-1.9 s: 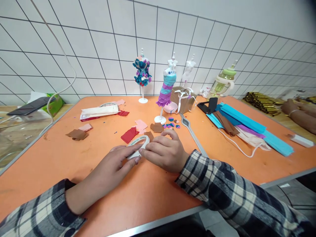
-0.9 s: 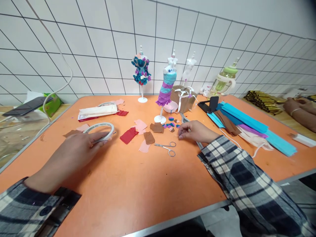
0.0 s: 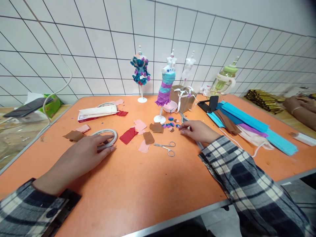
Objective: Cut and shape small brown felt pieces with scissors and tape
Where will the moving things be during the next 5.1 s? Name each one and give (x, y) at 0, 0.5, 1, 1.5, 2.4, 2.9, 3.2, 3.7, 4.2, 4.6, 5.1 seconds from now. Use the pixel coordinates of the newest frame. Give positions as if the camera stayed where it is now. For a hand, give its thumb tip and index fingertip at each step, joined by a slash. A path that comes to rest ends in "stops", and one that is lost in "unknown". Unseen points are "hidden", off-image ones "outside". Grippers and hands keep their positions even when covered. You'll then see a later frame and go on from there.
small pink felt piece: (144, 147) (144, 147) (144, 147) (144, 147) (144, 147) (149, 150) (145, 153) (142, 149) stops
left hand: (114, 145)/(114, 139) (114, 143)/(115, 140) (114, 144)/(115, 140) (114, 145)/(115, 140) (132, 153)/(140, 149) (147, 160)/(151, 161) (141, 157)/(145, 153) (139, 157)/(142, 159) (141, 154)/(143, 155) (140, 154)/(143, 157) (142, 156)/(143, 156)
right hand: (182, 132)/(180, 130) (185, 135)/(183, 135) (184, 137)/(180, 132) (182, 134)/(181, 132) (163, 137)/(162, 134) (154, 138)/(155, 139) (149, 147)/(149, 147) (146, 157)/(146, 157) (148, 151)/(148, 148) (147, 153)/(147, 154) (148, 153)/(148, 154)

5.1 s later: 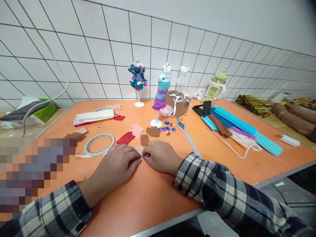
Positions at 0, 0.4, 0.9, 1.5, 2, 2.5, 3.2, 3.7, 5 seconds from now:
small pink felt piece: (140, 151) (139, 151) (140, 153) (141, 155) (141, 154) (141, 154) (142, 156) stops
small brown felt piece: (144, 140) (144, 140) (144, 140) (144, 140) (144, 140) (144, 140) (144, 140) (144, 140) (142, 147)

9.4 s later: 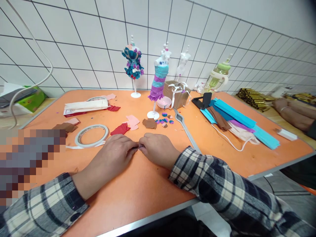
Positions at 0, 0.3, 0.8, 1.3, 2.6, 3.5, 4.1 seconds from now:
small brown felt piece: (138, 144) (138, 145) (138, 146) (138, 147) hidden (136, 144) (134, 137)
left hand: (135, 148)/(138, 148) (135, 148)/(139, 149) (135, 149)/(138, 150) (135, 148)/(138, 150) (136, 149)/(136, 150) (133, 149)/(135, 150) (132, 141)/(132, 145)
right hand: (140, 146)/(142, 146) (140, 147)/(142, 147) (140, 147)/(142, 147) (140, 147)/(143, 147) (138, 148)/(141, 148) (178, 129)/(177, 128) (156, 131)/(155, 133)

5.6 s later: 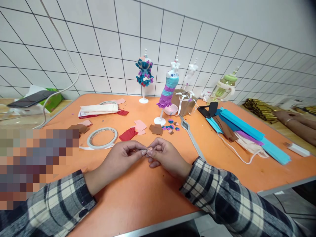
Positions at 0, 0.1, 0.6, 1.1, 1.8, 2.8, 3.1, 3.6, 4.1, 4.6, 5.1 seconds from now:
small pink felt piece: (149, 151) (149, 150) hidden hidden hidden hidden hidden (149, 176) (147, 161) (145, 148) (147, 148)
small brown felt piece: (147, 153) (147, 152) (148, 148) (147, 153) (147, 153) (146, 145) (147, 153) (148, 173) (145, 160) (146, 145) (147, 147)
left hand: (148, 152)/(149, 154) (148, 151)/(150, 153) (148, 149)/(149, 152) (147, 155)/(144, 156) (143, 154)/(147, 150) (144, 148)/(144, 150) (145, 157)/(144, 158) (149, 176)/(147, 181) (142, 160)/(141, 162) (146, 149)/(145, 153) (146, 151)/(147, 154)
right hand: (143, 152)/(150, 150) (143, 150)/(151, 149) (145, 145)/(152, 147) (148, 151)/(146, 154) (147, 152)/(146, 154) (147, 152)/(145, 147) (149, 156)/(147, 153) (146, 172)/(148, 168) (146, 160)/(151, 160) (145, 150)/(147, 152) (145, 153)/(148, 152)

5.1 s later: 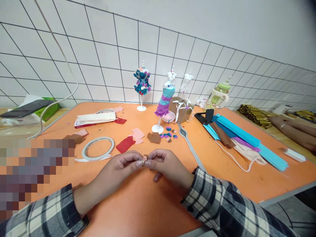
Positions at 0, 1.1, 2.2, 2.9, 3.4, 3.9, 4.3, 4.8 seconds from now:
small pink felt piece: (145, 159) (143, 169) hidden hidden (146, 162) (144, 162) (142, 158) (140, 153)
small brown felt piece: (145, 157) (145, 167) (146, 159) (145, 166) (147, 164) (142, 162) (143, 158) (139, 151)
left hand: (144, 161)/(145, 165) (143, 169)/(142, 181) (144, 164)/(144, 168) (145, 166)/(144, 170) (144, 161)/(142, 167) (142, 158)/(143, 154) (141, 159)/(141, 162) (139, 155)/(137, 157)
right hand: (142, 164)/(146, 163) (141, 174)/(139, 166) (142, 167)/(151, 161) (144, 172)/(145, 161) (143, 173)/(144, 160) (146, 163)/(146, 163) (151, 159)/(152, 153) (170, 160)/(168, 161)

